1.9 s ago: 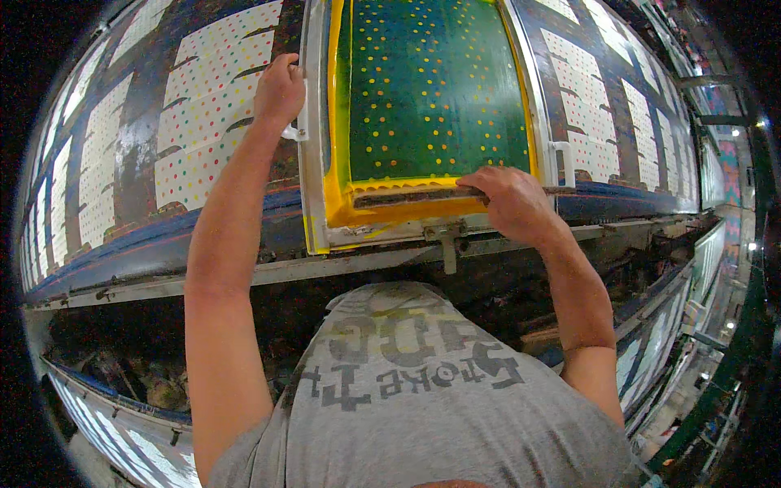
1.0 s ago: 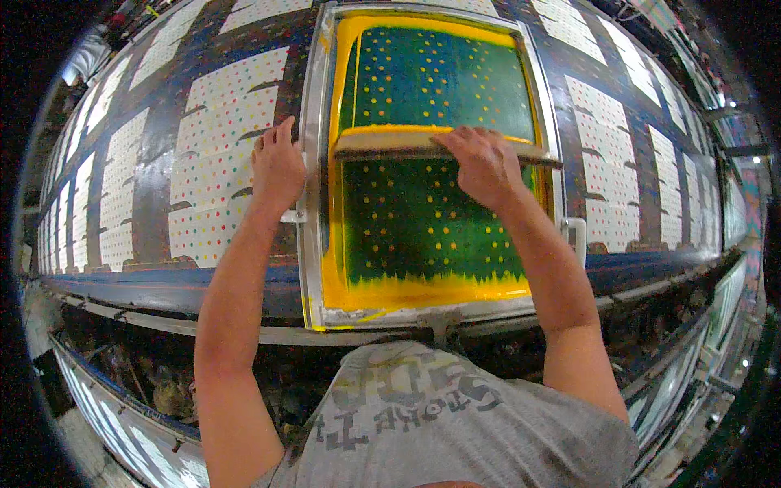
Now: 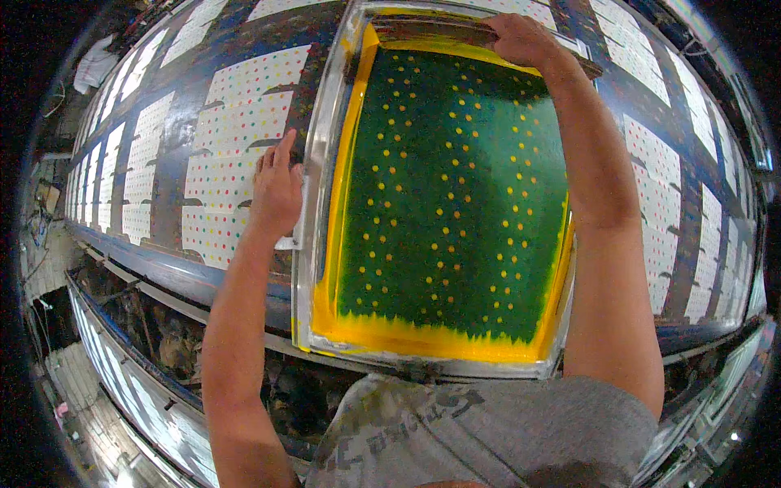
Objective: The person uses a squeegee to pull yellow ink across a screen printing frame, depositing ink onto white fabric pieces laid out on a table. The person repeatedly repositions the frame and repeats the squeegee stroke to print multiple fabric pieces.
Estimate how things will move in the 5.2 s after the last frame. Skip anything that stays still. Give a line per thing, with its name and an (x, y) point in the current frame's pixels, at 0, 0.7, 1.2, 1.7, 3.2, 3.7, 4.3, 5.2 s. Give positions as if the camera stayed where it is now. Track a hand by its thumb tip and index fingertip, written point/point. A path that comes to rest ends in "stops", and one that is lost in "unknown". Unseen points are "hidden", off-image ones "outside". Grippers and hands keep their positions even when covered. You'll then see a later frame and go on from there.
aluminium screen printing frame with green mesh: (449, 183) (449, 183) (466, 204) (467, 186) (592, 237) (642, 250) (651, 254) (649, 244)
wooden squeegee: (486, 37) (455, 264) (440, 351) (454, 370) (531, 347) (609, 351) (617, 350) (628, 347)
left hand: (296, 166)/(289, 130) (300, 134)/(295, 112) (301, 179)/(290, 170) (277, 179)/(257, 176) (348, 186)/(339, 185) (520, 228)/(502, 219) (544, 235)/(530, 235) (560, 240)/(553, 217)
right hand: (497, 40)/(481, 25) (477, 275)/(460, 253) (428, 363)/(436, 346) (481, 384)/(491, 366) (641, 317)/(645, 300) (676, 317)/(678, 307) (679, 320)/(685, 308) (634, 351)/(634, 339)

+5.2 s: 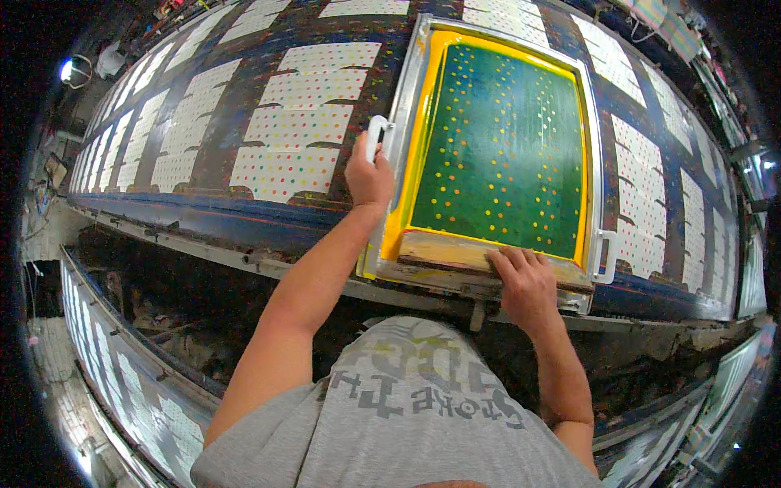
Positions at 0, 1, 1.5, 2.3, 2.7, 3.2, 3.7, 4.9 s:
wooden squeegee: (494, 266) (507, 163) (515, 62) (516, 56) (514, 123) (498, 251) (490, 282) (463, 280)
left hand: (379, 152)/(366, 132) (376, 161)/(366, 136) (365, 168)/(352, 142) (365, 166)/(351, 143) (367, 158)/(356, 132) (376, 145)/(364, 123) (367, 140)/(356, 134) (321, 145)/(308, 144)
right hand: (510, 275)/(499, 253) (520, 172)/(506, 154) (521, 65)/(508, 52) (523, 61)/(521, 55) (526, 126)/(517, 117) (510, 256)/(496, 238) (468, 308)/(480, 280) (602, 261)/(609, 243)

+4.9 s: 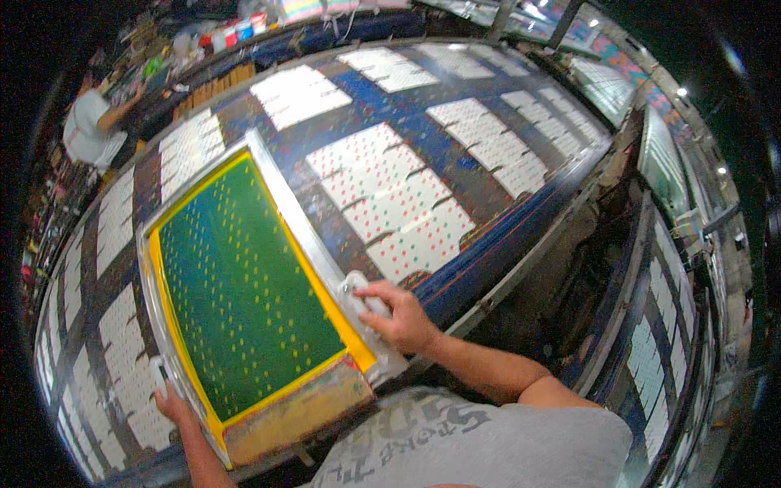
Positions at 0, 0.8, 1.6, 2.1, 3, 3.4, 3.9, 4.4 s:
aluminium screen printing frame with green mesh: (250, 293) (360, 214) (391, 201) (397, 205) (386, 206) stops
wooden squeegee: (299, 412) (425, 317) (456, 298) (459, 295) (456, 284) (463, 289) (404, 217) (340, 135)
left hand: (163, 380)/(159, 383) (243, 313)/(235, 316) (288, 291)/(285, 293) (289, 294)/(285, 298) (292, 250)/(285, 240) (299, 245)/(287, 235) (297, 253)/(284, 237) (295, 263)/(279, 240)
right hand: (363, 315)/(358, 292) (473, 217)/(472, 208) (503, 207)/(499, 200) (504, 231)/(500, 209) (470, 279)/(447, 276) (480, 284)/(459, 283) (419, 213)/(398, 212) (346, 136)/(335, 132)

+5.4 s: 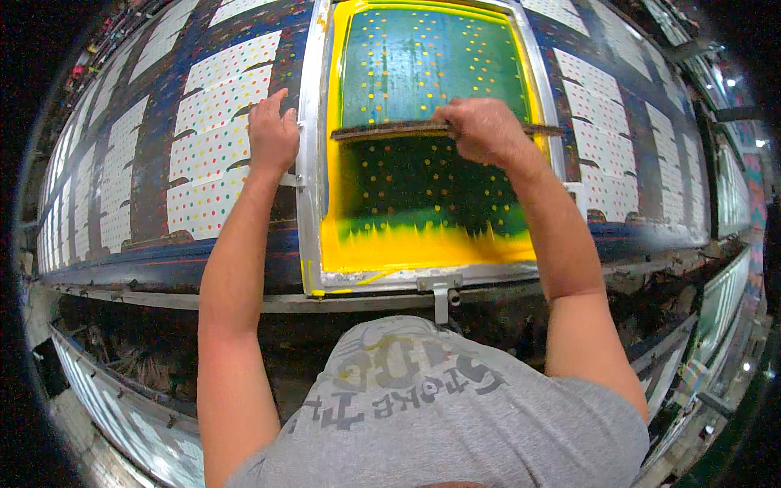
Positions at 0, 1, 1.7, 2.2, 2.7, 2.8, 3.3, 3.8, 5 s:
aluminium screen printing frame with green mesh: (430, 124) (441, 124) (448, 121) (467, 116) (554, 123) (571, 128) (600, 145) (605, 150) (593, 148)
wooden squeegee: (442, 129) (450, 263) (436, 261) (453, 263) (555, 246) (572, 249) (605, 249) (610, 248) (622, 238)
left hand: (291, 111)/(284, 88) (284, 146)/(273, 145) (268, 156)/(263, 164) (263, 157)/(261, 165) (389, 128)/(383, 133) (429, 134)/(423, 136) (504, 148)/(500, 153) (510, 150)/(501, 155) (519, 104)/(514, 89)
right hand: (461, 131)/(442, 119) (438, 297)/(442, 267) (559, 208)/(566, 188) (586, 204)/(587, 187) (631, 197)/(631, 186) (639, 202)/(638, 193) (656, 212)/(654, 204) (657, 221)/(662, 209) (632, 243)/(623, 230)

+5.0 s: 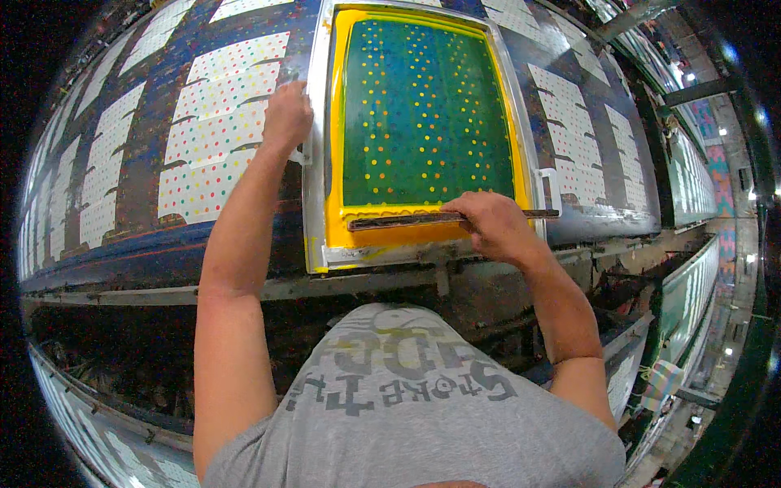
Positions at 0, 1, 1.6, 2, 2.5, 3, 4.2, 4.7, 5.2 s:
aluminium screen printing frame with green mesh: (425, 120) (425, 120) (425, 120) (425, 120) (425, 120) (425, 120) (433, 121) (451, 112) (532, 123)
wooden squeegee: (449, 220) (428, 96) (420, 14) (421, 24) (430, 113) (442, 221) (426, 246) (436, 245) (531, 226)
left hand: (303, 94)/(304, 82) (300, 107)/(293, 85) (295, 113)/(289, 86) (292, 112)/(288, 86) (292, 99)/(286, 80) (292, 100)/(281, 86) (265, 146)/(250, 146) (247, 150)/(236, 152) (383, 121)/(374, 121)
right hand: (471, 224)/(448, 208) (443, 105)/(423, 89) (426, 15)/(412, 4) (430, 24)/(421, 18) (447, 117)/(430, 103) (459, 228)/(437, 209) (536, 202)/(538, 183) (559, 190)/(559, 174) (594, 189)/(593, 179)

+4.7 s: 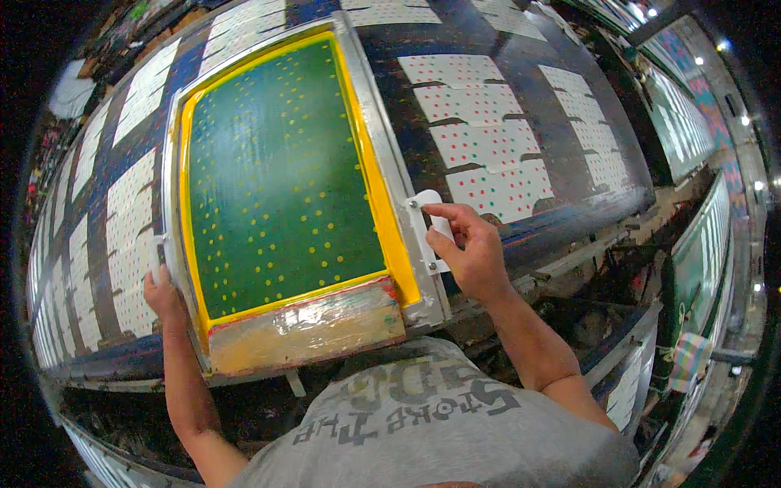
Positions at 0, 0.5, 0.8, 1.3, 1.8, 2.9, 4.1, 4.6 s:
aluminium screen printing frame with green mesh: (283, 181) (392, 144) (459, 141) (490, 139) (486, 143) (474, 142) stops
wooden squeegee: (307, 329) (419, 281) (487, 266) (516, 255) (524, 252) (529, 256) (436, 37) (465, 88)
left hand: (161, 265)/(157, 266) (224, 221)/(221, 222) (300, 204)/(296, 203) (347, 190)/(343, 190) (355, 192)/(347, 195) (353, 139)/(346, 117) (351, 154)/(344, 120) (345, 150)/(341, 120)
right hand: (432, 233)/(431, 208) (524, 194)/(521, 180) (566, 191)/(563, 182) (583, 189)/(580, 180) (552, 269)/(548, 250) (551, 255)/(530, 242) (448, 37)/(437, 28) (481, 90)/(460, 81)

